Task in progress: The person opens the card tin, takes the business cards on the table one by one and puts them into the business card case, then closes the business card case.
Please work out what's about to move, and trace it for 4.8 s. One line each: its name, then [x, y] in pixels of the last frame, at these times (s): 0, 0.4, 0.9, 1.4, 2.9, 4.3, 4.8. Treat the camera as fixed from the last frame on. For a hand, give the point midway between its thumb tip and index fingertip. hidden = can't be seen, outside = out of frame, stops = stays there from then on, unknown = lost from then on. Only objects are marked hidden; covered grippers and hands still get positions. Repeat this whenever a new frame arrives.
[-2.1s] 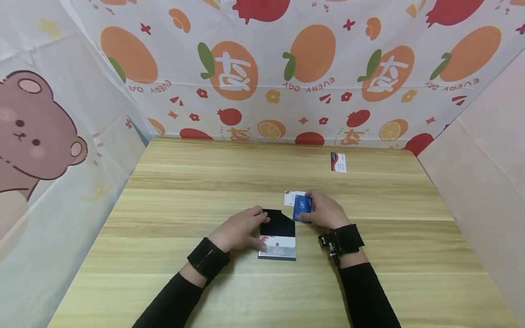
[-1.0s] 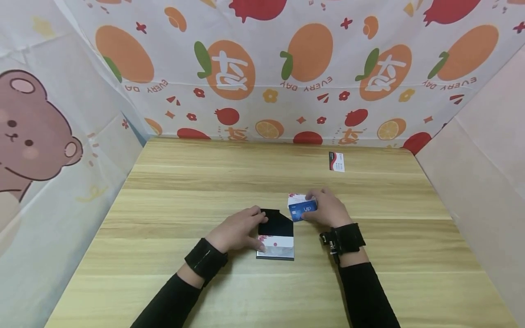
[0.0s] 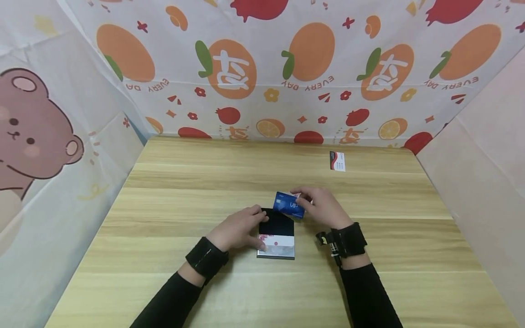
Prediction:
blue VIP card: [289, 205] [280, 226] [277, 235] [276, 240] stops
right hand: [279, 198] [271, 216] [267, 226] [265, 233] [263, 236] [291, 205] [287, 215]

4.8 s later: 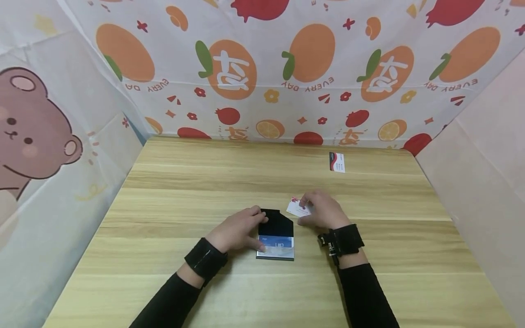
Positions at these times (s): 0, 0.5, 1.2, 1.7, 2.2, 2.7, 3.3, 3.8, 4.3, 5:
white card with pink flowers: [300, 209] [300, 211] [289, 213] [277, 229] [277, 235] [276, 238] [276, 244] stops
gray, red and white business card: [337, 162] [337, 162] [337, 162] [337, 162] [337, 162] [337, 162] [337, 162] [337, 162] [337, 162] [301, 179]
right hand: [286, 216] [289, 210] [277, 209] [263, 225] [262, 229] [259, 233] [259, 241] [260, 238] [295, 183] [287, 197]

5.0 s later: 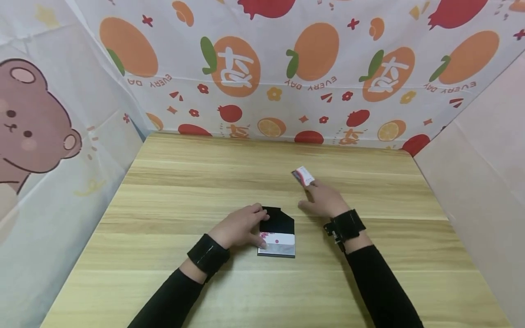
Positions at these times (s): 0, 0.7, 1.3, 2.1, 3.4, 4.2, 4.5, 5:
gray, red and white business card: [304, 177] [296, 196] [299, 195] [297, 199] [304, 209] [288, 216] [281, 226] [278, 235]
right hand: [288, 195] [287, 200] [291, 200] [289, 204] [291, 205] [278, 208] [267, 219] [267, 232]

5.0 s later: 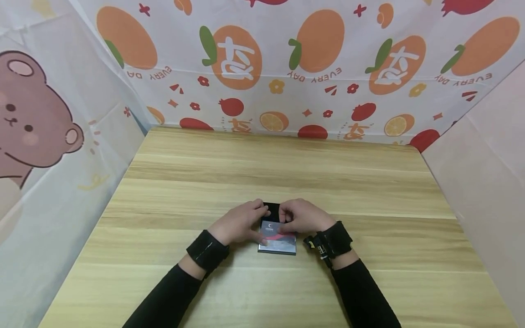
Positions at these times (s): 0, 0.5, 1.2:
right hand: [267, 229] [269, 233] [277, 202]

